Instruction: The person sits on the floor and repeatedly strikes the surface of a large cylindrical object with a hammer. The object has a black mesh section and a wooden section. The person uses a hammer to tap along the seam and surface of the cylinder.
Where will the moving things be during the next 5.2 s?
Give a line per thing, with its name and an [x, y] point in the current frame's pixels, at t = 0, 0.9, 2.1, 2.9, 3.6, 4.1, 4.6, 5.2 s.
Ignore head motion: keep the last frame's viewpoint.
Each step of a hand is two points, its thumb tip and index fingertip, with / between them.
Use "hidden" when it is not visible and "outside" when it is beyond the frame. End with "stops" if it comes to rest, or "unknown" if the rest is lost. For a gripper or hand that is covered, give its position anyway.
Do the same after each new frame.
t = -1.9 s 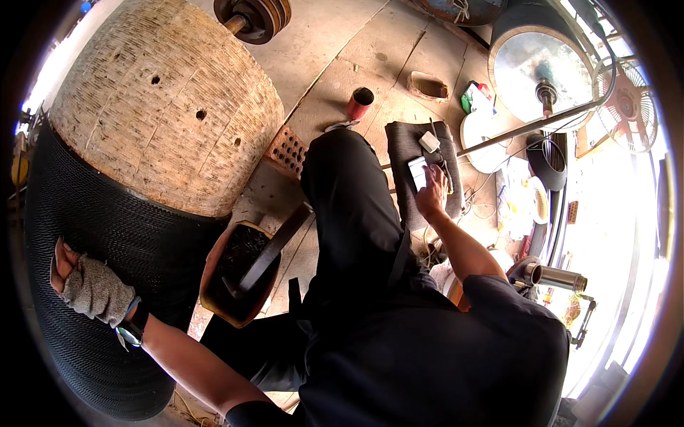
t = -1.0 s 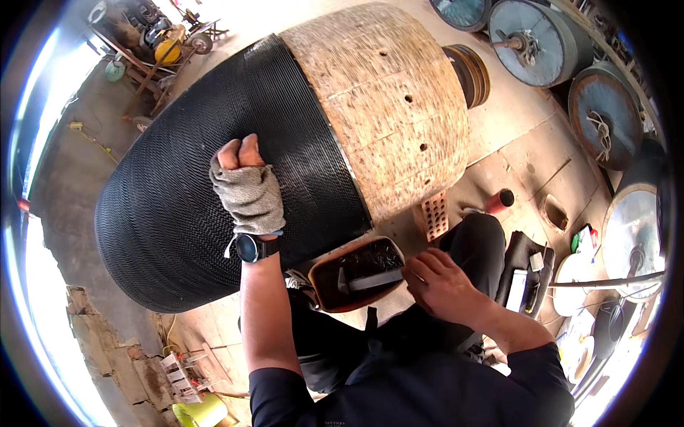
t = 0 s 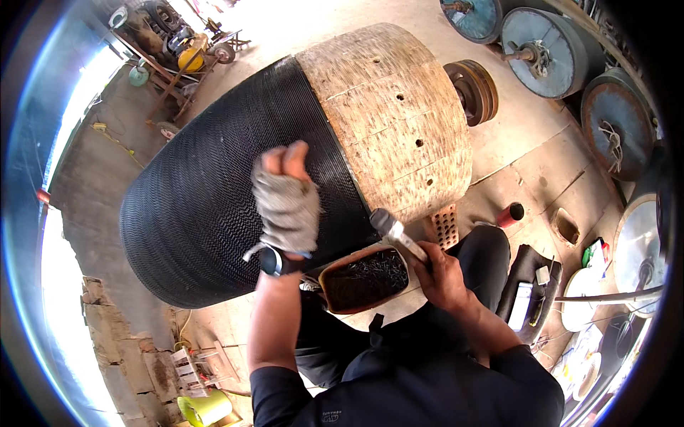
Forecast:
steel hammer with wooden handle: [400, 237] [404, 207] [450, 220] [407, 206] [415, 199] [450, 222] [432, 207] [413, 224]
large wooden drum with black mesh: [308, 165] [308, 165] [308, 165] [308, 165] [308, 165] [311, 181] [311, 179] [322, 186]
left hand: [297, 160]/[303, 143] [366, 203]/[349, 172] [405, 289]/[396, 287] [392, 279]/[386, 286] [340, 242]/[333, 229] [301, 208]/[298, 196] [300, 206]/[293, 191] [289, 200]/[287, 181]
right hand: [415, 263]/[419, 249] [414, 240]/[420, 226] [426, 240]/[431, 228] [414, 237]/[420, 230] [423, 236]/[429, 227] [420, 241]/[429, 233] [423, 244]/[431, 231] [422, 248]/[429, 238]

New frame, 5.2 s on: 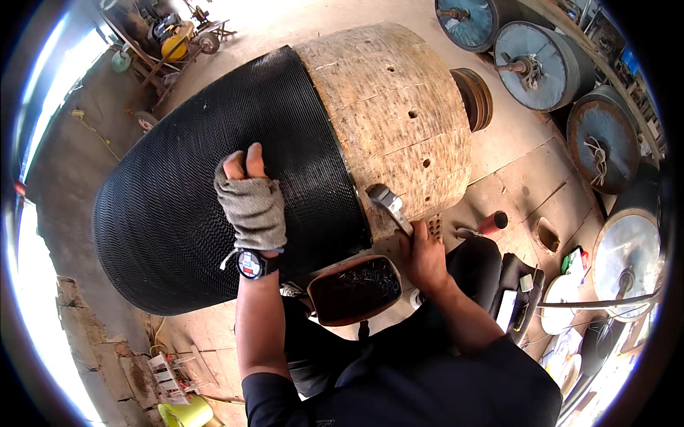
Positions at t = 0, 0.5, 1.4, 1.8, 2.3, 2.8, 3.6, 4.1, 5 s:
steel hammer with wooden handle: [392, 209] [401, 214] [398, 211] [456, 247] [409, 219] [411, 215] [394, 208] [460, 255] [405, 207]
left hand: [259, 169]/[259, 143] [351, 207]/[348, 178] [371, 217]/[337, 185] [390, 291]/[378, 288] [376, 283]/[368, 290] [378, 284]/[370, 291] [302, 208]/[307, 182] [297, 192]/[301, 172] [290, 189]/[294, 167]
right hand: [403, 234]/[411, 223] [410, 246]/[415, 236] [414, 243]/[419, 229] [418, 250]/[423, 238] [412, 247]/[417, 234] [414, 250]/[422, 239] [406, 237]/[412, 228] [420, 251]/[424, 237] [409, 242]/[419, 234]

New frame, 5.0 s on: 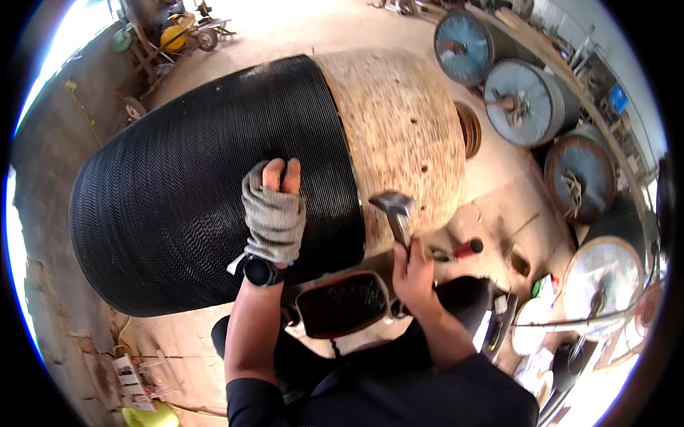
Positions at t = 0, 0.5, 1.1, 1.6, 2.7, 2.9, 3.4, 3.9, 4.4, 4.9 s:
steel hammer with wooden handle: [395, 215] [394, 210] [397, 241] [396, 238] [431, 254] [393, 232] [429, 255] [429, 247] [397, 234] [435, 253]
left hand: [287, 182]/[297, 158] [285, 181]/[295, 157] [343, 223]/[352, 199] [367, 230]/[359, 196] [368, 307]/[363, 301] [369, 312]/[365, 309] [373, 317]/[372, 308] [346, 277]/[345, 270] [302, 222]/[306, 214] [299, 218]/[304, 210]
right hand: [397, 249]/[406, 243] [398, 247]/[407, 239] [399, 269]/[408, 267] [399, 269]/[408, 263] [402, 272]/[408, 265] [397, 265]/[404, 262] [401, 268]/[405, 263] [411, 274]/[411, 269] [401, 266]/[408, 265] [402, 267]/[411, 264]

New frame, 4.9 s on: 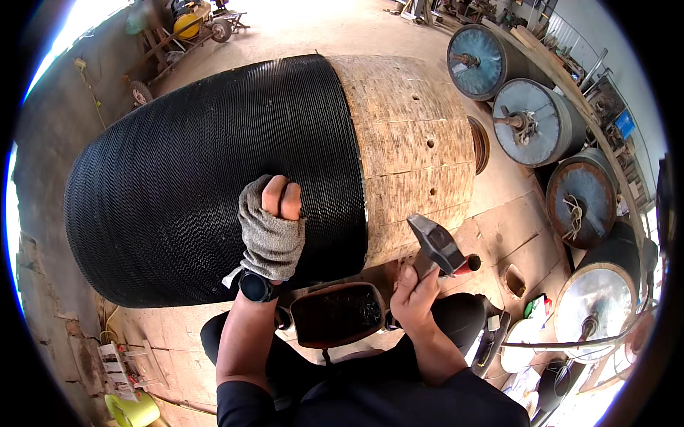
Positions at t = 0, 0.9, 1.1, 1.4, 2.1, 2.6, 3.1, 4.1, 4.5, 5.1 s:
steel hammer with wooden handle: [433, 247] [396, 246] [394, 249] [391, 250] [400, 251] [416, 257] [405, 256] [426, 266] [394, 243] [398, 240]
left hand: [289, 193]/[294, 182] [336, 230]/[346, 216] [355, 242]/[359, 222] [355, 238]/[354, 218] [363, 238]/[360, 208] [365, 321]/[358, 312] [353, 309]/[342, 314] [301, 224]/[310, 201] [296, 218]/[309, 197] [296, 214]/[306, 194]
right hand: [397, 260]/[406, 257] [397, 276]/[407, 267] [397, 281]/[404, 273] [394, 282]/[401, 275] [401, 280]/[409, 272] [403, 288]/[408, 279] [402, 280]/[405, 275] [401, 280]/[406, 277] [400, 277]/[404, 276] [399, 276]/[406, 271]

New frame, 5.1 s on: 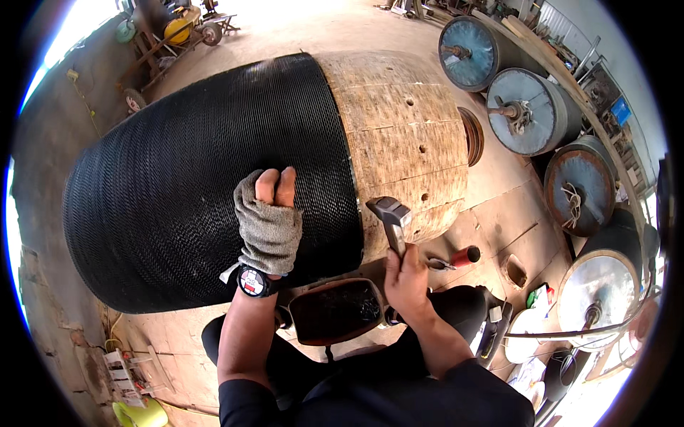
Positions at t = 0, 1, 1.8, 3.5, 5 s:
steel hammer with wooden handle: [391, 221] [389, 254] [391, 246] [397, 242] [421, 295]
large wooden drum with black mesh: [276, 175] [287, 195] stops
left hand: [284, 193]/[294, 172] [363, 249]/[364, 221] [371, 308]/[365, 294] [368, 315]/[364, 312] [301, 222]/[313, 204]
right hand: [394, 259]/[401, 254] [390, 284]/[399, 278] [398, 278]/[403, 273] [395, 270]/[386, 280] [399, 294]/[411, 284]

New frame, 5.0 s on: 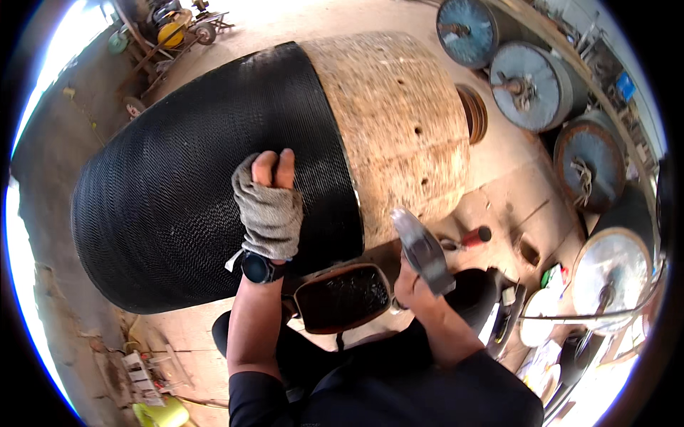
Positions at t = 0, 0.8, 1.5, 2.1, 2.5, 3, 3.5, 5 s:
steel hammer with wooden handle: [421, 252] [390, 232] [391, 231] [389, 222] [414, 230] [412, 230] [413, 235] [402, 227]
left hand: [280, 174]/[289, 150] [352, 222]/[351, 200] [353, 225]/[355, 200] [363, 228]/[340, 190] [379, 307]/[373, 295] [372, 299]/[367, 299] [325, 241]/[324, 228] [285, 197]/[293, 178]
right hand: [396, 252]/[408, 240] [397, 264]/[403, 261] [395, 264]/[403, 260] [402, 262]/[409, 255] [409, 263]/[416, 257] [411, 269]/[412, 264] [413, 269]/[409, 268] [399, 259]/[409, 251]

